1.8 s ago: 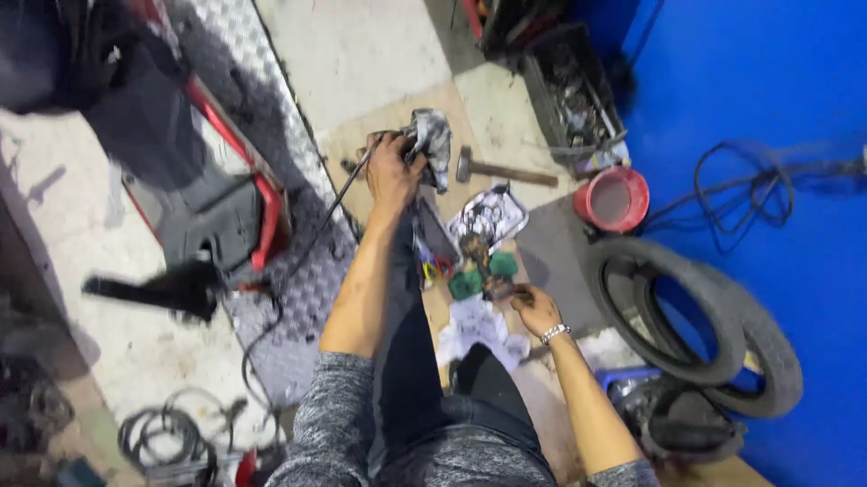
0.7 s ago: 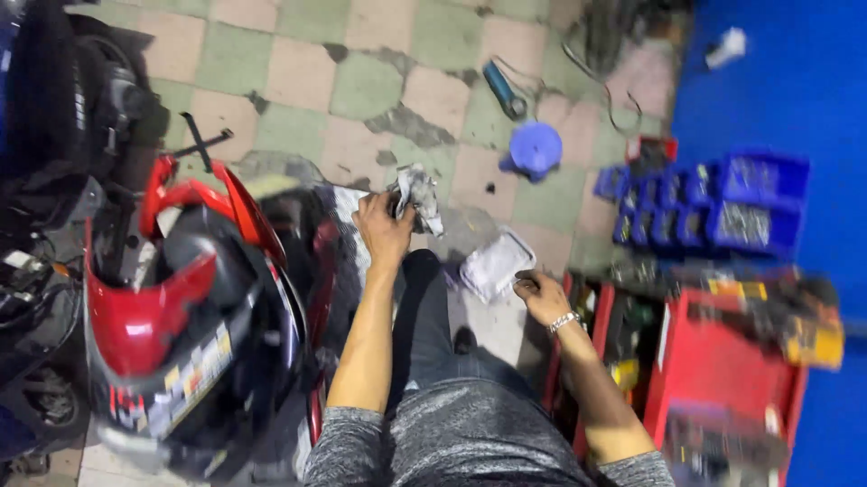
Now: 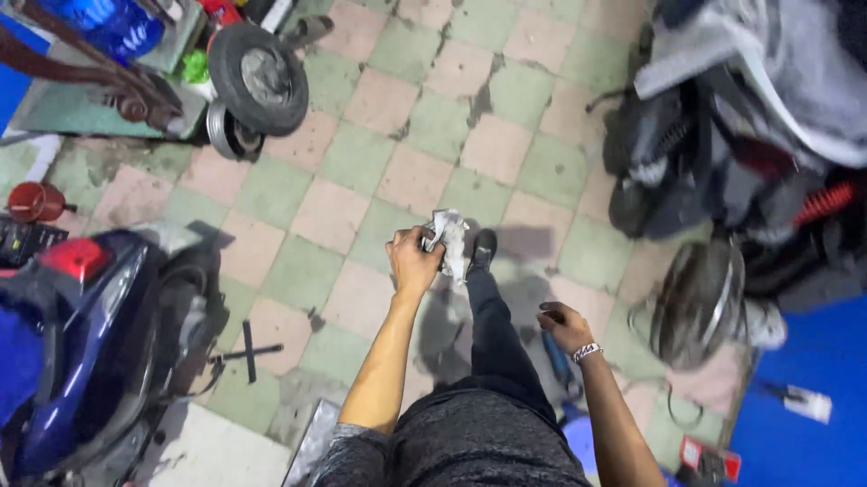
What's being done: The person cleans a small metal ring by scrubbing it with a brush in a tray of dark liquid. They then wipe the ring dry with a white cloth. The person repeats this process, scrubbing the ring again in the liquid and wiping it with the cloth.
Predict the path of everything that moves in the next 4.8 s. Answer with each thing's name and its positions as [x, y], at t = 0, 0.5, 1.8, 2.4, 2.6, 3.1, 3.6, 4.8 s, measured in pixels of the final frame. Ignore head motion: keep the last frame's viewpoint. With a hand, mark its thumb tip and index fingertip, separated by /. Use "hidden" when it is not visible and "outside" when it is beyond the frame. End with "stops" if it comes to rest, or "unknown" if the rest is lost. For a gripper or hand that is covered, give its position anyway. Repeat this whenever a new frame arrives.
dirty crumpled gray rag: [448, 241] outside outside hidden hidden hidden hidden hidden
left hand: [440, 246]/[432, 240] outside outside [563, 85]/[555, 83] [590, 174]/[580, 173] [580, 471]/[573, 468] outside outside
right hand: [539, 318]/[539, 306] [524, 42]/[525, 44] outside [502, 17]/[493, 34] [528, 114]/[516, 130] [491, 408]/[482, 412] outside outside

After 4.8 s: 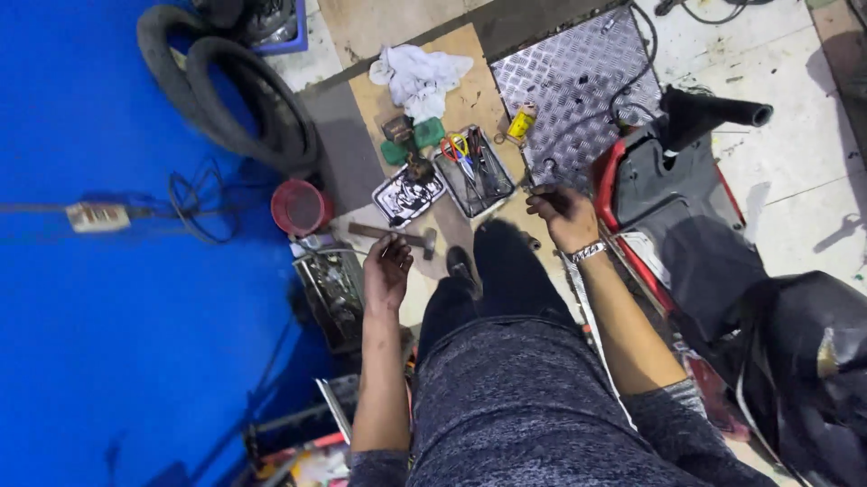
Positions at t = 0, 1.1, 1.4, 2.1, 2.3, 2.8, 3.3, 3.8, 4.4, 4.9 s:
small metal bearing ring: [499, 137] [499, 137] [499, 137] [499, 137] [499, 137] [499, 137] [499, 137] [488, 146] [526, 23] outside
left hand: [389, 240]/[395, 238] outside outside outside outside [523, 14]/[520, 15] [514, 32]/[513, 34] [518, 15]/[518, 16] outside outside
right hand: [529, 201]/[529, 194] outside outside outside [494, 10]/[492, 20] [479, 117]/[479, 119] [472, 112]/[472, 115] [485, 152]/[483, 154] [523, 30]/[523, 36] outside

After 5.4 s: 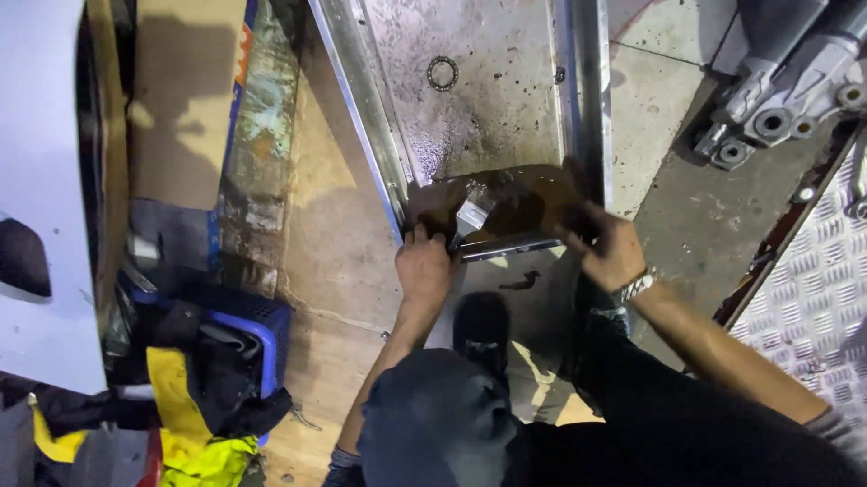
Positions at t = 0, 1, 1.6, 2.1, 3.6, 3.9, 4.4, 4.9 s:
small metal bearing ring: [442, 73] [442, 73] [429, 81] [429, 81] [413, 87] [412, 88] [417, 95] [420, 96]
black-handled paintbrush: [463, 225] [415, 99] [398, 91] [377, 97] [380, 106] [381, 109] [382, 119] [384, 105]
left hand: [452, 250]/[441, 246] [420, 94]/[415, 83] [406, 80]/[406, 71] [385, 83]/[383, 76] [387, 96]/[389, 86] [385, 98]/[387, 91] [384, 115]/[384, 112] [393, 98]/[394, 85]
right hand: [560, 233]/[565, 210] [522, 174]/[535, 168] [445, 75]/[453, 55] [431, 91]/[435, 74] [432, 89]/[421, 85] [433, 100]/[426, 94] [444, 104]/[425, 100] [436, 107]/[429, 105]

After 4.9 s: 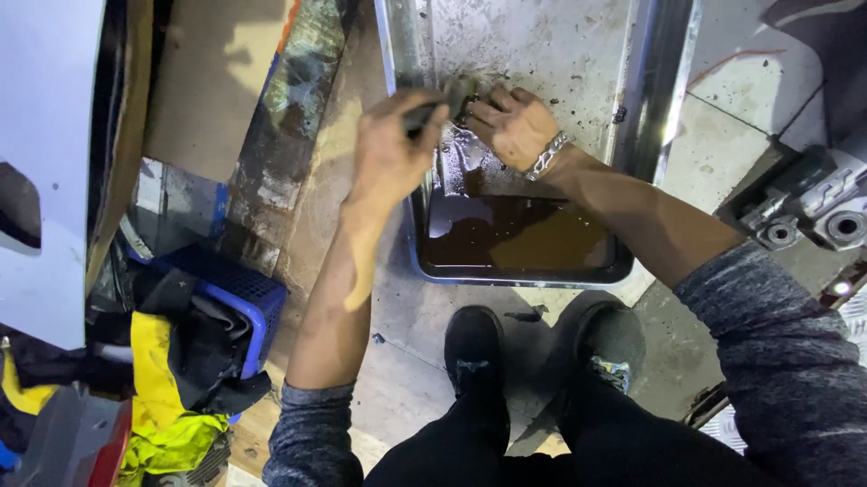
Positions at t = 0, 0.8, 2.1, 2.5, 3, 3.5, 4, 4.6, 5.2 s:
small metal bearing ring: [467, 106] [469, 104] [490, 96] [490, 89] [491, 97] [489, 93] [492, 90] [493, 85] [495, 82]
black-handled paintbrush: [431, 112] [435, 111] [446, 108] [455, 105] [455, 113] [421, 123] [447, 111] [451, 131] [451, 116]
left hand: [444, 111]/[447, 97] [451, 105]/[453, 98] [458, 105]/[459, 93] [465, 106]/[468, 91] [466, 111]/[470, 95] [436, 117]/[437, 106] [461, 105]/[461, 91] [468, 126]/[469, 112] [459, 111]/[470, 90]
right hand: [481, 120]/[475, 117] [483, 118]/[479, 121] [492, 117]/[500, 97] [506, 100]/[500, 100] [505, 99]/[498, 103] [486, 89]/[493, 92] [505, 96]/[493, 83] [494, 102]/[503, 94] [502, 92]/[511, 90]

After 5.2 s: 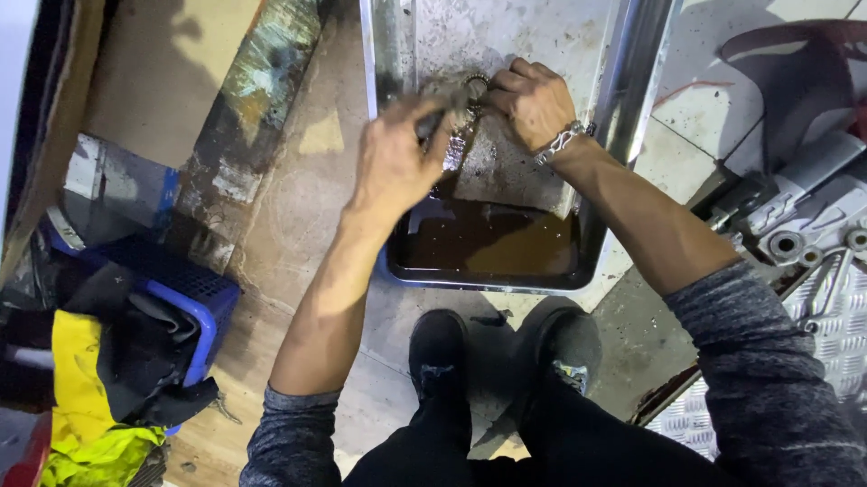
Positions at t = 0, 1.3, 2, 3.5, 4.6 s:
small metal bearing ring: [477, 89] [530, 137] [529, 133] [536, 126] [526, 121]
black-handled paintbrush: [433, 119] [462, 177] [486, 153] [537, 124] [485, 151]
left hand: [442, 115]/[454, 95] [475, 174]/[477, 168] [501, 149]/[498, 135] [522, 130]/[528, 131] [495, 160]/[499, 139]
right hand: [480, 100]/[488, 99] [528, 143]/[541, 120] [522, 140]/[539, 122] [529, 137]/[543, 113] [525, 130]/[534, 100]

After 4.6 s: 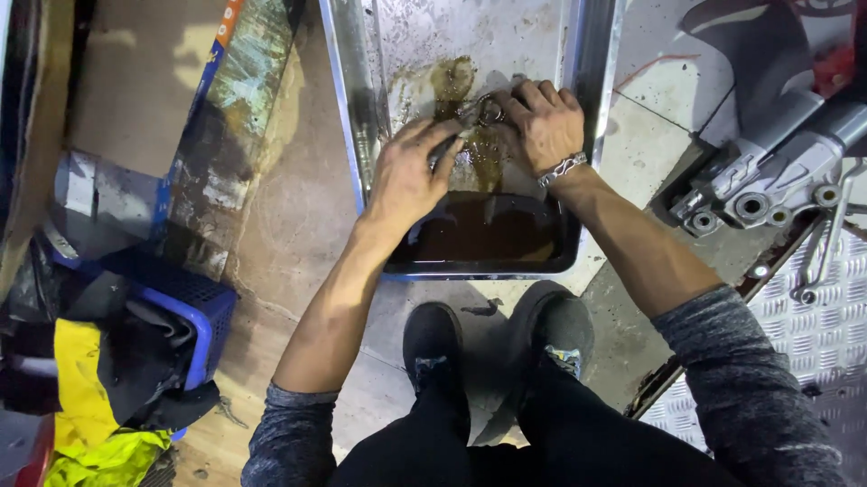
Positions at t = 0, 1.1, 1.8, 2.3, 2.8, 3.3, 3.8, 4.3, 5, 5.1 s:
small metal bearing ring: [492, 110] [491, 114] [485, 113] [487, 114] [490, 126] [486, 130] [497, 78] [621, 272] outside outside
black-handled paintbrush: [447, 139] [431, 142] [445, 120] [377, 138] [372, 149] [357, 124] stops
left hand: [457, 147]/[459, 127] [449, 139]/[449, 130] [456, 122]/[456, 117] [381, 135]/[379, 126] [376, 148]/[375, 140] [337, 141]/[343, 140] [313, 180]/[306, 163] [527, 190]/[523, 179] outside outside
right hand: [492, 118]/[497, 88] [496, 128]/[500, 82] [515, 121]/[497, 96] [484, 127]/[501, 92] [486, 127]/[524, 122] [483, 133]/[514, 119] [511, 78]/[523, 71] [639, 283]/[657, 297] outside outside

